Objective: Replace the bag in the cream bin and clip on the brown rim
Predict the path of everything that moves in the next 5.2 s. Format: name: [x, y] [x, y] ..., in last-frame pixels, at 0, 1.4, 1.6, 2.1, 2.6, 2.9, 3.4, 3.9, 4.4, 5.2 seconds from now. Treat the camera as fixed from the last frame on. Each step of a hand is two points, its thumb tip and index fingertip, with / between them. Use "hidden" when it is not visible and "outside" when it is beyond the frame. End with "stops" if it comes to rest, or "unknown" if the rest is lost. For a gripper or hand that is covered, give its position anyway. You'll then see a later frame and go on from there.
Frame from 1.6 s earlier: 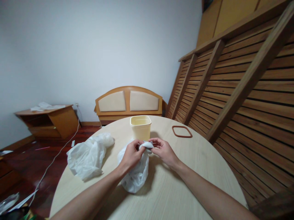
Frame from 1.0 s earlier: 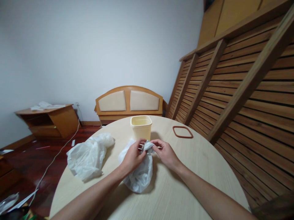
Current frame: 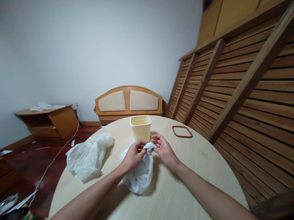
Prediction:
knotted filled white plastic bag: [139, 172] [138, 169] [144, 165] [153, 161] [155, 162] [157, 163] [157, 164] [154, 162] [155, 165] [187, 152]
left hand: [148, 148]/[149, 146] [149, 148]/[148, 147] [147, 154]/[145, 142] [144, 148]/[139, 141] [147, 152]/[144, 143] [150, 174]/[144, 141] [150, 173]/[145, 141] [151, 170]/[151, 143] [151, 165]/[151, 144] [149, 162]/[151, 151]
right hand: [151, 147]/[152, 138] [149, 148]/[150, 142] [154, 143]/[153, 138] [163, 170]/[159, 135] [161, 161]/[156, 136] [155, 146]/[160, 132] [166, 175]/[159, 135] [162, 179]/[150, 145] [150, 183]/[145, 145] [176, 153]/[178, 137]

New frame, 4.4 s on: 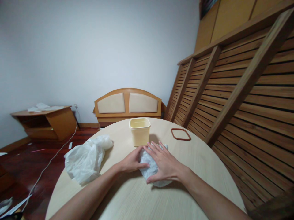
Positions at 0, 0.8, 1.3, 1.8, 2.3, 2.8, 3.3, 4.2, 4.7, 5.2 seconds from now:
knotted filled white plastic bag: [154, 166] [185, 154] [200, 152] [196, 154] stops
empty white plastic bag: [86, 160] [86, 160] [86, 160] [86, 160] [86, 160] [88, 157] [128, 158] [144, 151] [142, 154] [141, 156]
left hand: [150, 167]/[150, 147] [148, 164]/[150, 154] [147, 163]/[148, 157] [146, 163]/[148, 157] [126, 145]/[126, 142] [107, 145]/[109, 143] [137, 174]/[145, 165] [130, 139]/[129, 135] [130, 138]/[129, 136] [130, 141]/[132, 137]
right hand: [149, 185]/[144, 147] [174, 156]/[176, 139] [175, 155]/[172, 138] [151, 153]/[152, 145] [153, 154]/[152, 147] [153, 154]/[152, 147] [151, 153]/[148, 150] [168, 136]/[166, 135] [160, 149]/[160, 142] [163, 142]/[162, 143]

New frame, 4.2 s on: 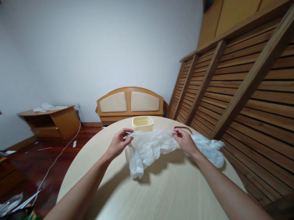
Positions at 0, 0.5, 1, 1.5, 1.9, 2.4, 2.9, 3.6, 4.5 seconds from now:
empty white plastic bag: [149, 149] [147, 152] [145, 153] [143, 156] [148, 151] [159, 151] [163, 150] [164, 145] [160, 143]
left hand: [134, 137]/[133, 133] [134, 135]/[133, 134] [134, 138]/[136, 135] [136, 138]/[137, 137] [136, 141]/[141, 135] [140, 150]/[140, 140] [138, 149]/[139, 149] [138, 142]/[134, 143] [138, 146]/[137, 145]
right hand: [172, 134]/[170, 133] [165, 146]/[165, 140] [168, 140]/[166, 141] [146, 163]/[150, 163] [162, 137]/[161, 137] [171, 134]/[169, 135] [181, 128]/[180, 129] [189, 125]/[189, 126] [180, 130]/[181, 127]

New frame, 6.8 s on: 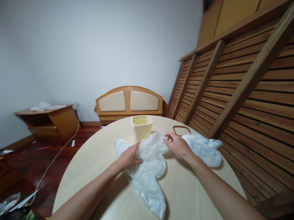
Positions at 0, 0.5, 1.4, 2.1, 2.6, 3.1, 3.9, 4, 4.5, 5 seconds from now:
empty white plastic bag: [145, 169] [144, 175] [140, 177] [143, 172] [143, 178] [143, 180] [155, 163] [160, 161] [158, 169] [154, 176]
left hand: [141, 162]/[141, 143] [140, 141]/[139, 147] [140, 138]/[138, 141] [128, 129]/[128, 129] [148, 148]/[146, 138] [145, 143]/[144, 146] [132, 137]/[132, 132] [133, 137]/[131, 132] [147, 147]/[146, 139] [145, 143]/[142, 144]
right hand: [164, 140]/[163, 138] [161, 140]/[160, 140] [158, 158]/[150, 145] [165, 133]/[164, 131] [154, 148]/[151, 138] [149, 154]/[149, 146] [172, 129]/[173, 128] [174, 127]/[175, 126] [155, 147]/[155, 132] [150, 159]/[146, 140]

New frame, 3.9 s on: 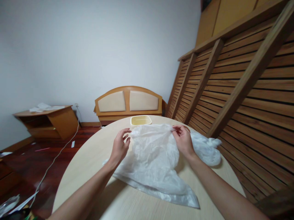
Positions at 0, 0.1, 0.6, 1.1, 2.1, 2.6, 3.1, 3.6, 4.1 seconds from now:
empty white plastic bag: [154, 163] [159, 161] [157, 169] [153, 176] [152, 172] [161, 165] [153, 161] [135, 153] [121, 122]
left hand: [131, 137]/[131, 132] [132, 137]/[131, 132] [146, 147]/[146, 139] [144, 143]/[141, 144] [149, 151]/[147, 137] [151, 155]/[150, 149] [149, 154]/[147, 143] [129, 134]/[130, 133] [119, 110]/[119, 108]
right hand: [171, 129]/[172, 128] [173, 127]/[174, 126] [154, 147]/[154, 132] [149, 159]/[145, 140] [154, 143]/[157, 133] [162, 141]/[163, 143] [150, 144]/[149, 143] [153, 132]/[150, 131] [148, 124]/[145, 125]

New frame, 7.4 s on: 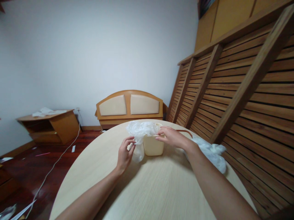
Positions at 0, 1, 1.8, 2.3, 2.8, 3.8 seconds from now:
empty white plastic bag: [140, 134] [146, 118] [147, 124] [144, 125] [146, 130] [149, 138]
cream plastic bin: [153, 142] [149, 143] [150, 144] [150, 146] [151, 150] [153, 159]
left hand: [135, 144]/[135, 142] [144, 123]/[147, 125] [145, 134]/[147, 137] [147, 137]/[152, 137] [149, 145]/[153, 145] [153, 145]/[158, 139]
right hand: [155, 138]/[157, 139] [153, 132]/[156, 123] [157, 132]/[156, 121] [157, 134]/[153, 133] unknown

